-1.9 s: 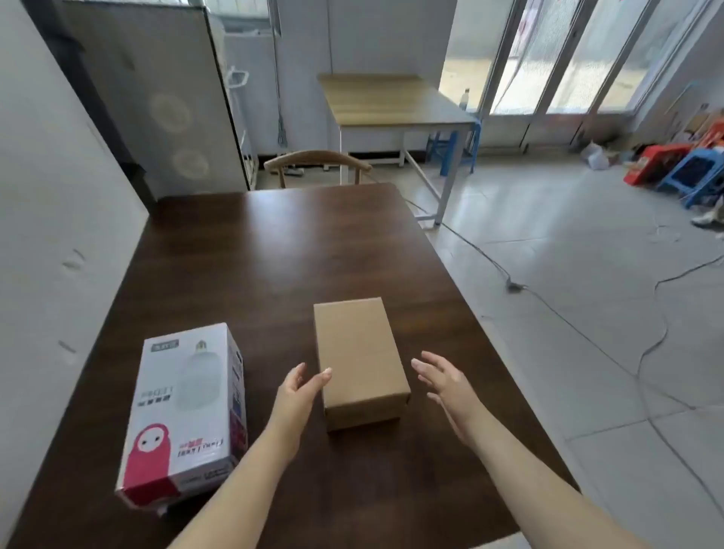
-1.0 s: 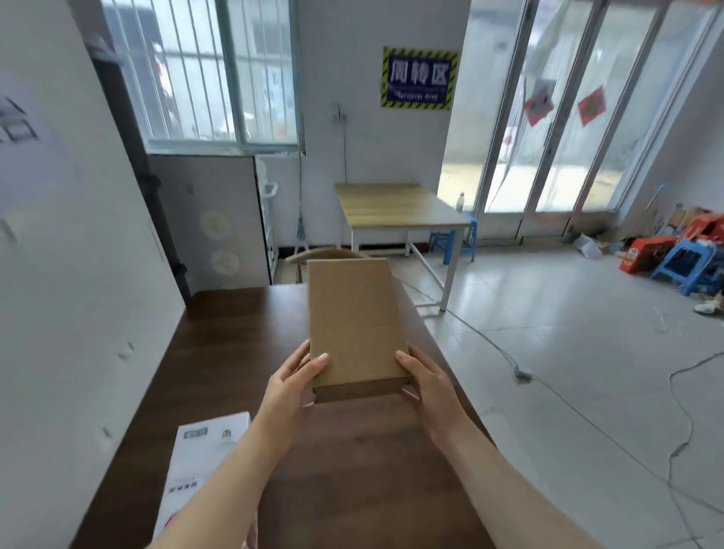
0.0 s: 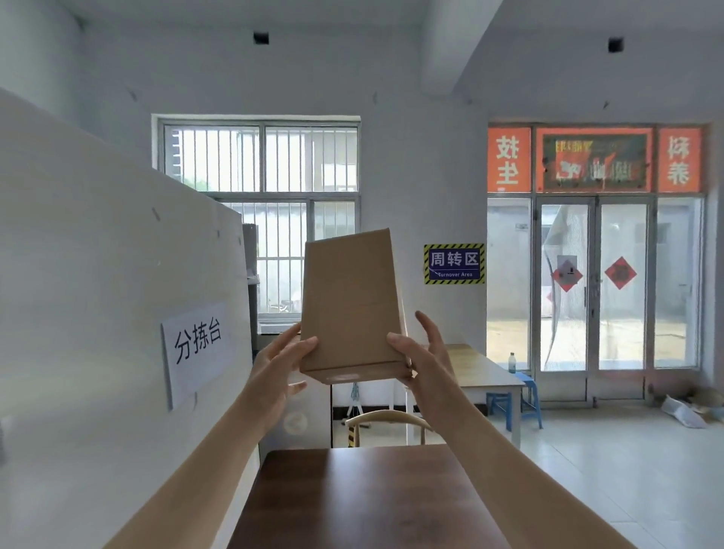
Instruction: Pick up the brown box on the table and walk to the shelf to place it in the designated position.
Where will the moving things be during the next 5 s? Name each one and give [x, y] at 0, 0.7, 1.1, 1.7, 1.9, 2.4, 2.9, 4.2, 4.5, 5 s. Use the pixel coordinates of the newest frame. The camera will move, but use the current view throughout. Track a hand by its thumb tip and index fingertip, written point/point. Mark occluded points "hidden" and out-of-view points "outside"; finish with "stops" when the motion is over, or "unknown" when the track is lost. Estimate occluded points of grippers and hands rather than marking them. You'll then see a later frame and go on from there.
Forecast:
brown cardboard box: [353, 306] [348, 330] [333, 343] [352, 332] [352, 328] [349, 363] [336, 362] hidden hidden hidden
left hand: [320, 340]/[319, 319] [365, 372]/[318, 328] [313, 380]/[324, 355] [319, 368]/[314, 336] [334, 378]/[319, 332] [323, 418]/[316, 372] [306, 423]/[298, 384] unknown
right hand: [383, 342]/[405, 309] [329, 400]/[399, 326] [378, 365]/[378, 368] [372, 381]/[381, 366] [366, 380]/[386, 357] [381, 406]/[386, 379] [374, 397]/[377, 375] unknown

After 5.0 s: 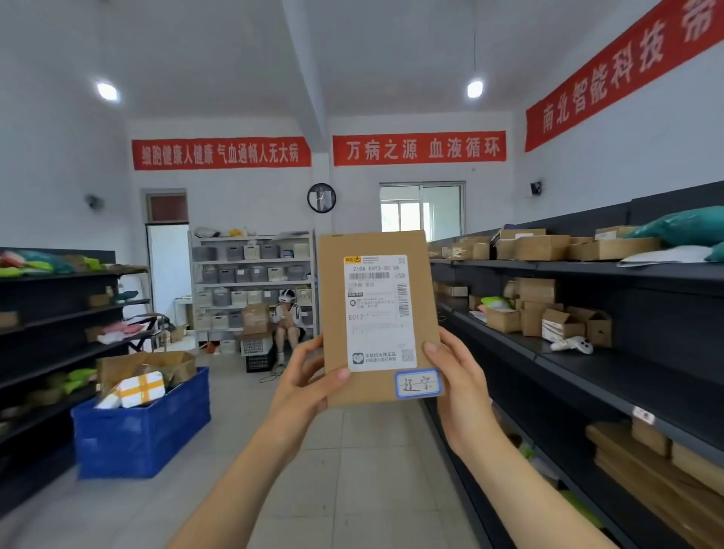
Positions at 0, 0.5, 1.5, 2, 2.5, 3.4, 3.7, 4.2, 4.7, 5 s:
brown cardboard box: [379, 318] [437, 324] [366, 295] [384, 278] [369, 283] [387, 277] [410, 273] [423, 277] [422, 299] [428, 328]
left hand: [352, 381]/[338, 341] [423, 372]/[402, 343] [353, 323]/[346, 308] [374, 299]/[365, 289] [359, 299]/[354, 293] [378, 288]/[377, 284] [400, 284]/[402, 279] [413, 286]/[425, 283] [411, 307]/[426, 306] [416, 333]/[428, 334]
right hand: [414, 347]/[422, 327] [478, 347]/[472, 331] [386, 306]/[390, 300] [400, 288]/[402, 283] [382, 291]/[384, 288] [396, 285]/[400, 282] [415, 280]/[422, 278] [428, 285]/[437, 283] [422, 309]/[430, 308] [425, 335]/[432, 337]

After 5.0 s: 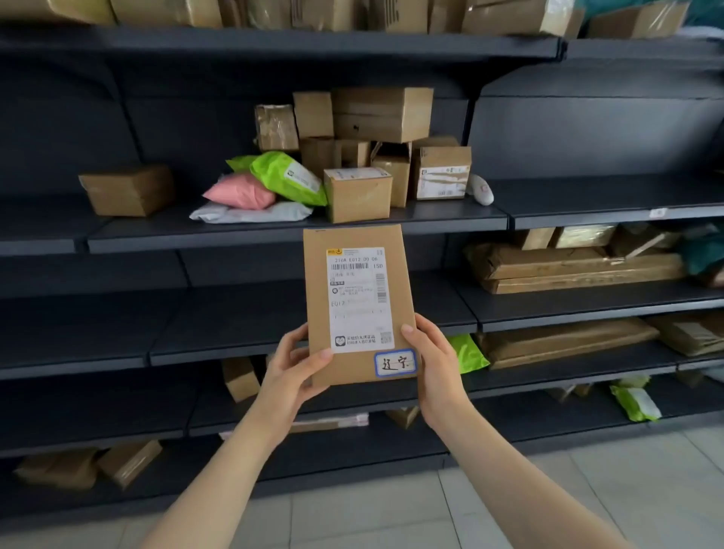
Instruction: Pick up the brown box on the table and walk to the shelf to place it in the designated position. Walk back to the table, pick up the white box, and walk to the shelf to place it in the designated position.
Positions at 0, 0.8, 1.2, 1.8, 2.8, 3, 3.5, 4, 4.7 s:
brown cardboard box: [360, 304] [354, 297] [353, 280] [352, 294] [357, 290] [357, 290] [357, 290] hidden hidden
left hand: [332, 357]/[320, 328] [337, 306]/[334, 312] [339, 278]/[337, 283] [337, 294]/[334, 298] [329, 287]/[314, 275] [346, 308]/[327, 290] [468, 288]/[451, 257] outside outside
right hand: [398, 329]/[399, 315] [377, 297]/[377, 299] [375, 277]/[372, 279] [371, 291]/[369, 294] [404, 278]/[410, 276] [437, 292]/[439, 289] [581, 283]/[580, 273] outside unknown

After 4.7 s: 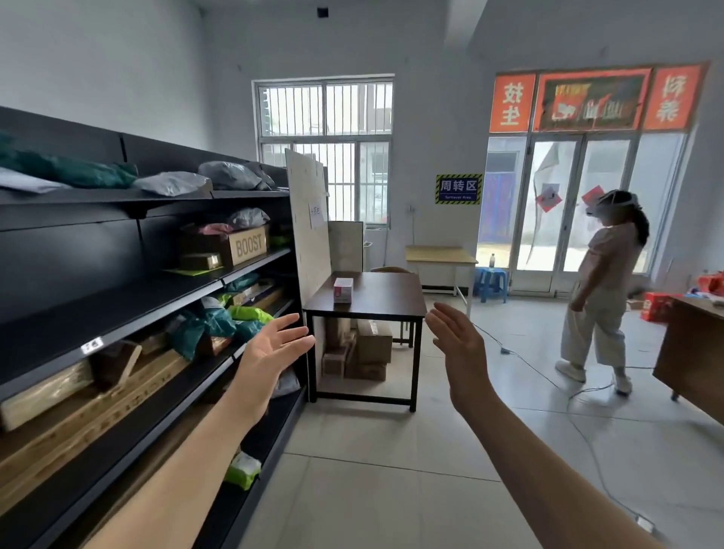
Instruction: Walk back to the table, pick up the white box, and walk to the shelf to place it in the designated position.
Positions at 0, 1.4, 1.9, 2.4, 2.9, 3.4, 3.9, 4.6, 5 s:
left hand: [319, 345]/[306, 316] [354, 221]/[350, 215] [351, 217]/[348, 211] [348, 214]/[345, 211] [358, 212]/[356, 208] [356, 212]/[354, 208] [350, 213]/[350, 210] [349, 243]/[347, 243] [338, 271]/[334, 276]
right hand: [425, 317]/[431, 302] [390, 217]/[394, 213] [381, 214]/[385, 212] [375, 213]/[380, 213] [383, 211]/[386, 210] [380, 212]/[384, 212] [370, 210]/[373, 211] [371, 238]/[372, 241] [359, 269]/[360, 274]

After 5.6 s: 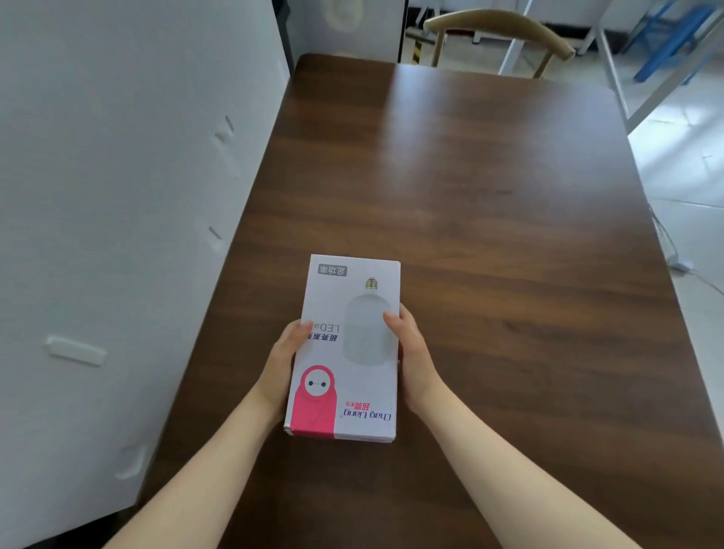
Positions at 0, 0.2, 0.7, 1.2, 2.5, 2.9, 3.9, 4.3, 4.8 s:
white and pink LED bulb box: [346, 346] [377, 305] outside hidden hidden hidden hidden hidden hidden
left hand: [319, 329]/[330, 332] [351, 285]/[352, 284] unknown
right hand: [376, 314]/[375, 302] [408, 263]/[402, 257] unknown

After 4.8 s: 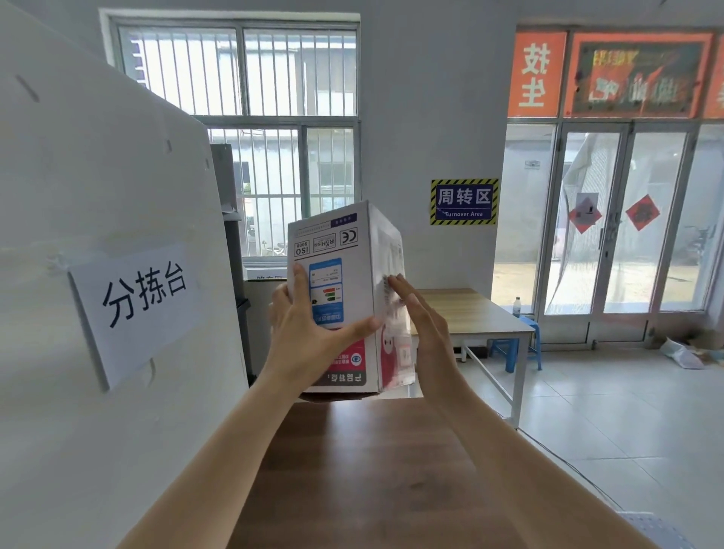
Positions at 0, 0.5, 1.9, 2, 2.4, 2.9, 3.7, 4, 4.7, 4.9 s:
white and pink LED bulb box: [350, 300] [342, 299] [315, 273] [322, 272] [344, 275] [353, 297] [353, 264] [372, 272] [381, 275] [376, 294]
left hand: [374, 319]/[303, 257] [346, 314]/[309, 269] [286, 283]/[285, 272] [291, 285]/[282, 270] [301, 297]/[283, 275] [279, 285]/[279, 276] [295, 298]/[294, 277] [323, 326]/[309, 288] [307, 277]/[278, 212] [341, 294]/[321, 228]
right hand: [398, 297]/[382, 275] [397, 286]/[384, 267] [403, 296]/[403, 269] [387, 305]/[388, 282] [398, 294]/[408, 273] [413, 297]/[411, 275] [402, 288]/[429, 263] [405, 279]/[443, 260] [415, 260]/[426, 236] [408, 268]/[408, 245]

